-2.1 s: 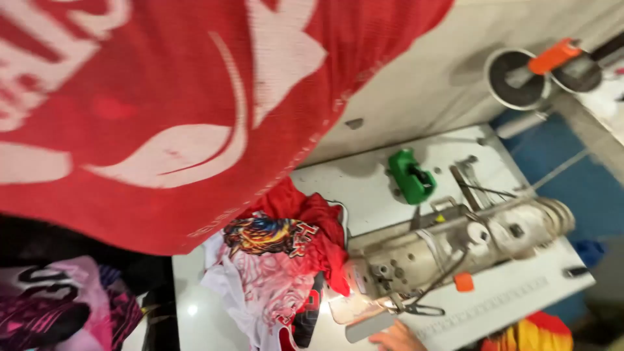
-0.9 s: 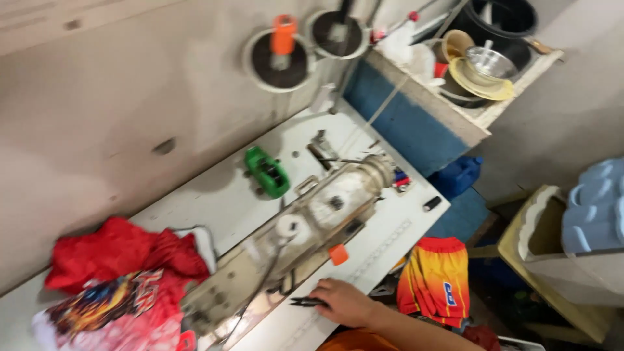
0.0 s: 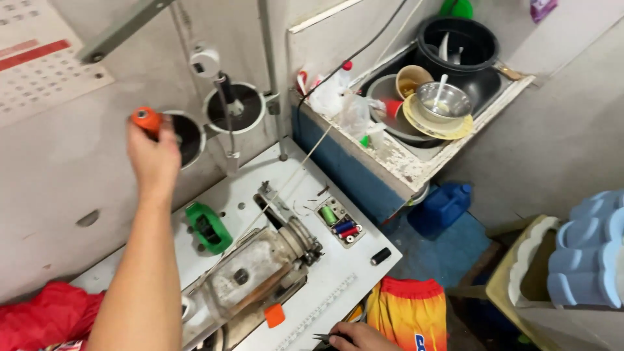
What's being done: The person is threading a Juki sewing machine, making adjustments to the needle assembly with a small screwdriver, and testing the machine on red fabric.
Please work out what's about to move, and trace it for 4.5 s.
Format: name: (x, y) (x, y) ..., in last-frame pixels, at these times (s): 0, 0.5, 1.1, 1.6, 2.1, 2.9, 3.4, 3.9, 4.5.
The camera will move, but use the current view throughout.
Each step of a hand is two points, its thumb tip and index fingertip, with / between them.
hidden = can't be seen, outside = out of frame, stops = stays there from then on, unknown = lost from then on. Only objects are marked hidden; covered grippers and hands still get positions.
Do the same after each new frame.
orange thread spool: (147, 121) (200, 192) (264, 293) (266, 297) (272, 298) (395, 278) (370, 235) (350, 233) (350, 233)
red thread spool: (348, 232) (348, 232) (348, 232) (348, 232) (348, 232) (342, 248) (338, 261) (301, 289) (299, 285)
black thread snips: (328, 338) (366, 299) (293, 271) (279, 274) (291, 272) (414, 287) (389, 240) (360, 255) (339, 268)
left hand: (164, 117)/(155, 120) (218, 187)/(213, 180) (277, 291)/(273, 284) (279, 296)/(277, 291) (283, 297)/(280, 298) (346, 236)/(355, 229) (345, 262)/(344, 258) (297, 285)/(305, 279) (295, 292)/(298, 286)
right hand: (330, 336)/(331, 339) (368, 295)/(364, 299) (289, 279)/(284, 272) (272, 281)/(271, 279) (282, 278)/(285, 280) (401, 284)/(403, 278) (379, 239)/(380, 232) (355, 257)/(351, 249) (309, 286)/(304, 279)

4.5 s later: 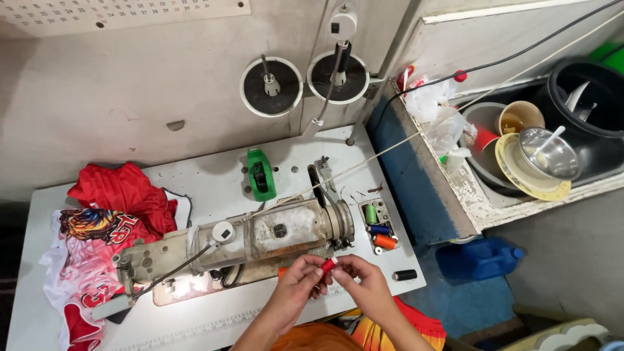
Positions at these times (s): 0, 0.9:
red thread spool: (327, 266) (293, 250)
black thread snips: (365, 268) (317, 274)
left hand: (321, 270)/(325, 267) (293, 249)/(304, 240)
right hand: (336, 271)/(332, 263) (316, 249)/(314, 252)

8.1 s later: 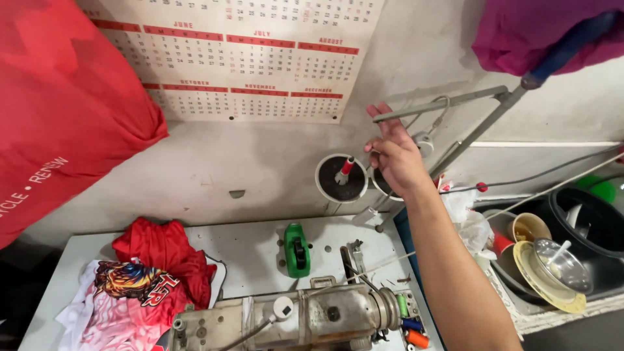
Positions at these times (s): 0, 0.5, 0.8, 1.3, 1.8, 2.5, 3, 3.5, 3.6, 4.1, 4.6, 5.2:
right hand: (376, 145)/(378, 109) (372, 132)/(364, 121) (362, 127)/(359, 117) (365, 143)/(357, 137) (349, 257)/(338, 249) (351, 166)/(345, 172) (367, 228)/(363, 228) (374, 278)/(372, 285) (372, 287)/(370, 292) (393, 275)/(386, 248) (410, 279)/(403, 275) (398, 292)/(396, 289)

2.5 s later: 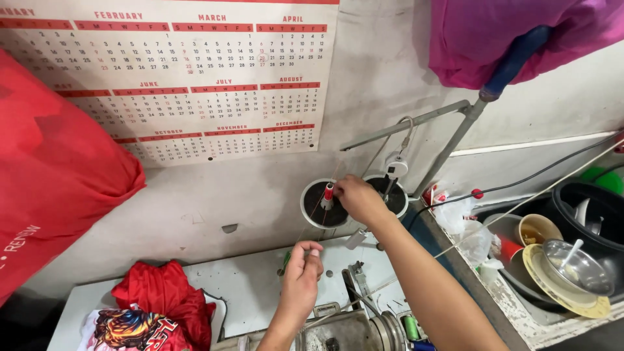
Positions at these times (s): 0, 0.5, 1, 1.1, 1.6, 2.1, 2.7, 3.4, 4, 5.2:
left hand: (314, 252)/(322, 251) (343, 250)/(348, 256) (365, 264)/(371, 267) (366, 265)/(372, 268) (369, 266)/(374, 265) (355, 265)/(346, 261) (383, 314)/(381, 306) (314, 323)/(316, 317) (316, 312)/(318, 315) (336, 343)/(340, 338)
right hand: (339, 191)/(335, 197) (359, 254)/(355, 254) (370, 306)/(370, 313) (369, 315)/(368, 321) (388, 300)/(379, 273) (406, 303)/(400, 299) (391, 321)/(390, 318) (315, 300)/(309, 304) (334, 306)/(327, 291) (346, 341)/(341, 329)

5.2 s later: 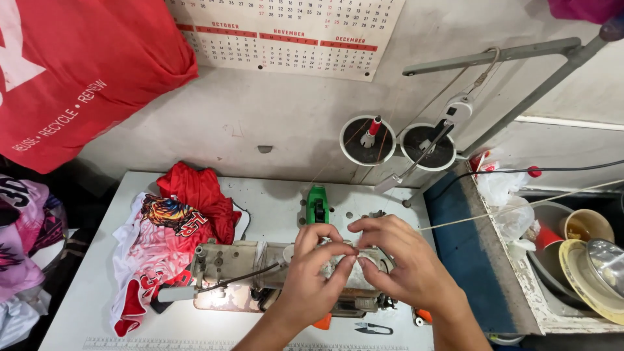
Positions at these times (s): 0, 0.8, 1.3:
left hand: (350, 258)/(355, 255) (327, 282)/(326, 292) (303, 259)/(310, 259)
right hand: (361, 258)/(359, 247) (362, 248)/(356, 240) (355, 242)/(347, 232)

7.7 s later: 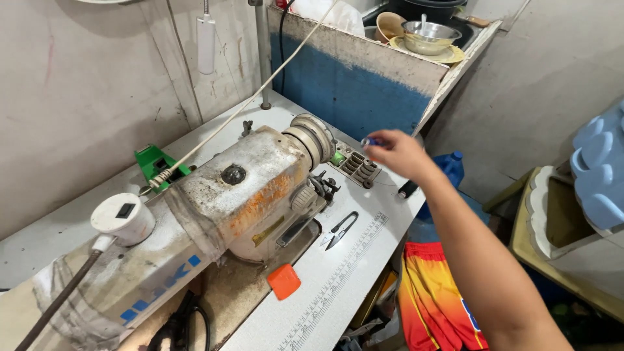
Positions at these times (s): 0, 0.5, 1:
blue thread spool: (371, 142) (365, 157) (358, 171)
right hand: (364, 154)/(366, 141) (334, 163)/(341, 152) (370, 152)/(368, 150)

